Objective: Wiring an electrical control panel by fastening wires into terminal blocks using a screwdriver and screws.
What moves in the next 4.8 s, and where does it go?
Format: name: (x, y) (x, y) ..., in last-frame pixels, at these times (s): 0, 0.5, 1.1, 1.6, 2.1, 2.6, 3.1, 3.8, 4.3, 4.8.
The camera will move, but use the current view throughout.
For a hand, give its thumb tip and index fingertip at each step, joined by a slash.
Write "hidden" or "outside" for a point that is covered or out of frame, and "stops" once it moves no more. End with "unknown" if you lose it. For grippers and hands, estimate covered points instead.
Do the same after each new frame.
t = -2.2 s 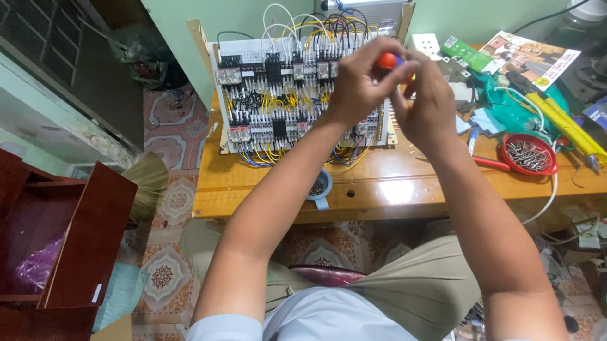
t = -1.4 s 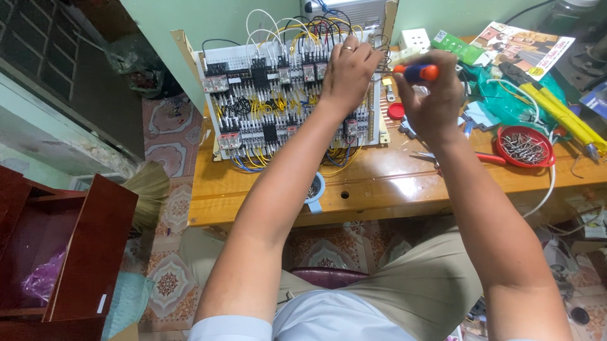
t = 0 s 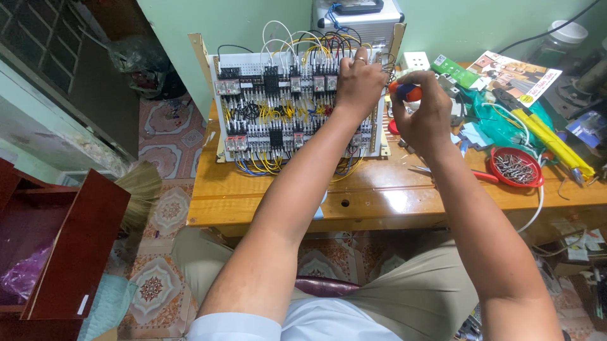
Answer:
orange and blue screwdriver: (400, 90) (407, 86) (397, 83) (389, 81) stops
right hand: (394, 92)/(405, 84) (397, 81)/(414, 89) (393, 86)/(392, 80) (384, 88)/(394, 84) (388, 87)/(385, 72) (393, 83)/(391, 72) stops

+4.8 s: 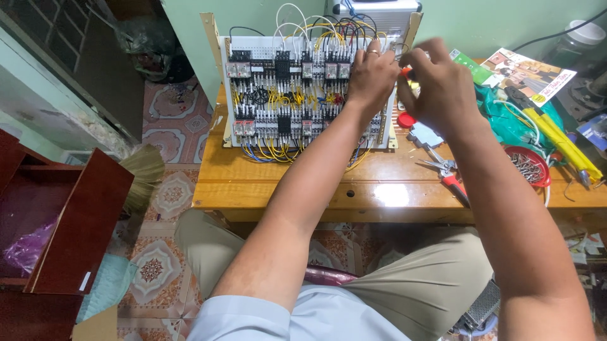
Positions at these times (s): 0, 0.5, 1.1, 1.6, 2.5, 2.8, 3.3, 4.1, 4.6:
orange and blue screwdriver: (405, 71) (410, 72) (407, 73) (411, 73) (429, 74) (482, 66) (428, 110) (439, 116) (567, 148)
left hand: (395, 65)/(392, 74) (393, 68)/(391, 75) (395, 69)/(390, 76) (395, 70)/(389, 77) (391, 66)/(389, 74) (407, 77)/(404, 70) (322, 175)/(323, 170) (320, 179)/(320, 171) (276, 175)/(275, 168)
right hand: (406, 76)/(407, 65) (410, 73)/(409, 62) (407, 75)/(408, 64) (411, 71)/(410, 59) (445, 70)/(446, 62) (512, 47)/(538, 29) (424, 76)/(425, 75) (437, 78)/(436, 84) (542, 148)/(550, 157)

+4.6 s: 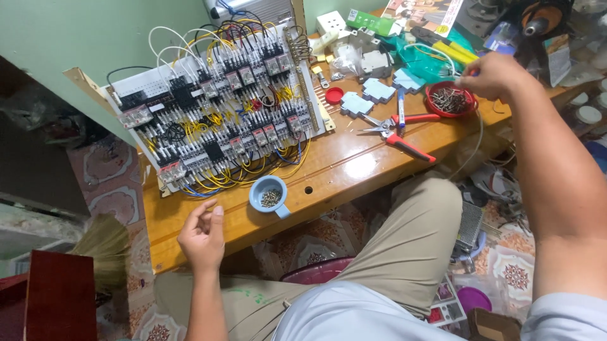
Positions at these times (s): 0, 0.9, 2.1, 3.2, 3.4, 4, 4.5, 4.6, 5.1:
orange and blue screwdriver: (471, 73) (314, 50) (313, 69) (297, 63) (299, 61) (308, 61) (304, 61) stops
left hand: (218, 210)/(215, 202) (232, 216)/(230, 211) (281, 105)/(275, 82) (292, 45)/(296, 52) (296, 54)/(295, 63) (294, 53)/(295, 61) stops
right hand: (452, 81)/(462, 86) (320, 50)/(326, 42) (302, 69)/(307, 66) (302, 66)/(293, 55) (314, 71)/(296, 49) (306, 61)/(304, 53) (304, 61)/(297, 51) (307, 61)/(300, 52) (301, 60)/(302, 50)

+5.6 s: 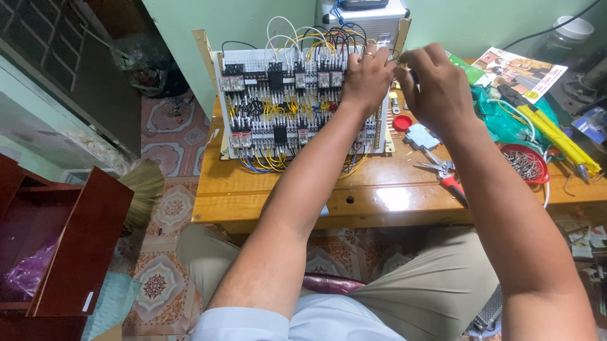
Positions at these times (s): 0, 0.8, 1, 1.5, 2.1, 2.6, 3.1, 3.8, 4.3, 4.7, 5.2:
orange and blue screwdriver: (408, 74) (404, 73) (401, 75) (403, 74) (402, 73) (408, 72) (406, 112) (445, 117) (559, 184) (551, 190) (548, 175)
left hand: (387, 67)/(388, 74) (385, 69)/(386, 76) (383, 68)/(387, 74) (384, 69)/(387, 73) (384, 70)/(386, 76) (384, 67)/(385, 74) (384, 65)/(387, 70) (383, 66)/(388, 71) (385, 99)/(383, 96) (320, 187)/(320, 183) (306, 187)/(300, 197)
right hand: (405, 70)/(405, 61) (409, 73)/(410, 59) (409, 79)/(405, 61) (402, 74)/(405, 63) (406, 81)/(404, 68) (413, 67)/(414, 54) (406, 79)/(402, 79) (436, 88)/(438, 96) (532, 159)/(542, 165) (525, 166)/(541, 175) (526, 131)/(542, 133)

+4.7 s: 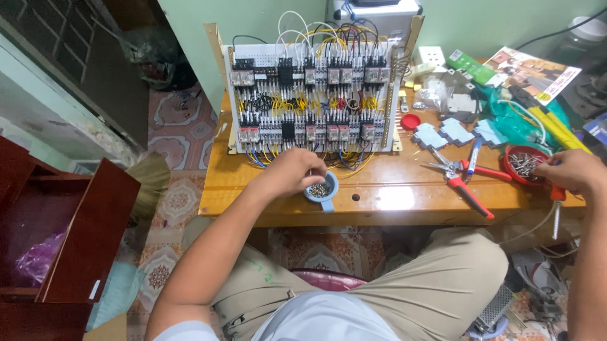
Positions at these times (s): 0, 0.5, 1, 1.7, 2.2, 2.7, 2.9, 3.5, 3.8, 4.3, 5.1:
orange and blue screwdriver: (558, 193) (555, 178) (468, 68) (429, 71) (425, 77) (414, 70) (414, 71) (420, 73) (420, 72) (425, 72) (418, 71)
left hand: (324, 182)/(324, 178) (310, 182)/(304, 191) (336, 160)/(339, 147) (399, 81)/(407, 66) (396, 68)/(409, 64) (400, 62)/(396, 76) (399, 62)/(394, 76) (400, 62)/(398, 71) stops
right hand: (532, 168)/(548, 177) (534, 132)/(551, 134) (475, 62)/(485, 61) (435, 67)/(438, 70) (423, 80)/(424, 75) (416, 61)/(426, 67) (418, 61)/(424, 60) (424, 80)/(420, 66) (418, 71)/(425, 63) (420, 70)/(424, 56) (413, 75)/(419, 63)

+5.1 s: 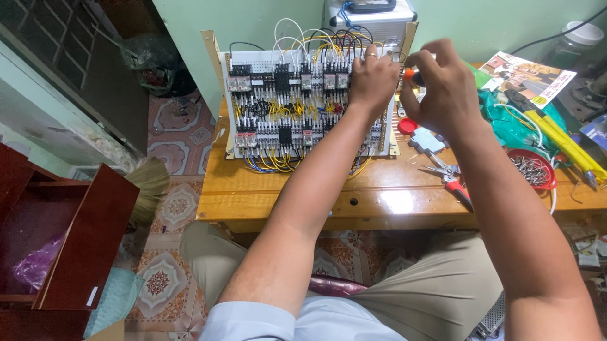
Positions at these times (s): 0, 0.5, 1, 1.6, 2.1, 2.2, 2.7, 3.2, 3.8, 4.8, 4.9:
orange and blue screwdriver: (411, 75) (409, 74) (414, 75) (412, 75) (412, 76) (412, 77) (413, 76) (414, 78) (411, 79) (410, 112) (408, 111)
right hand: (405, 78)/(411, 66) (410, 75)/(413, 67) (415, 72)/(415, 65) (416, 75)/(416, 60) (418, 78)/(416, 62) (415, 78)/(416, 63) (413, 76)/(418, 64) (413, 74)/(419, 64) (414, 78)/(414, 65) (405, 80)/(406, 75) (404, 82)/(406, 76)

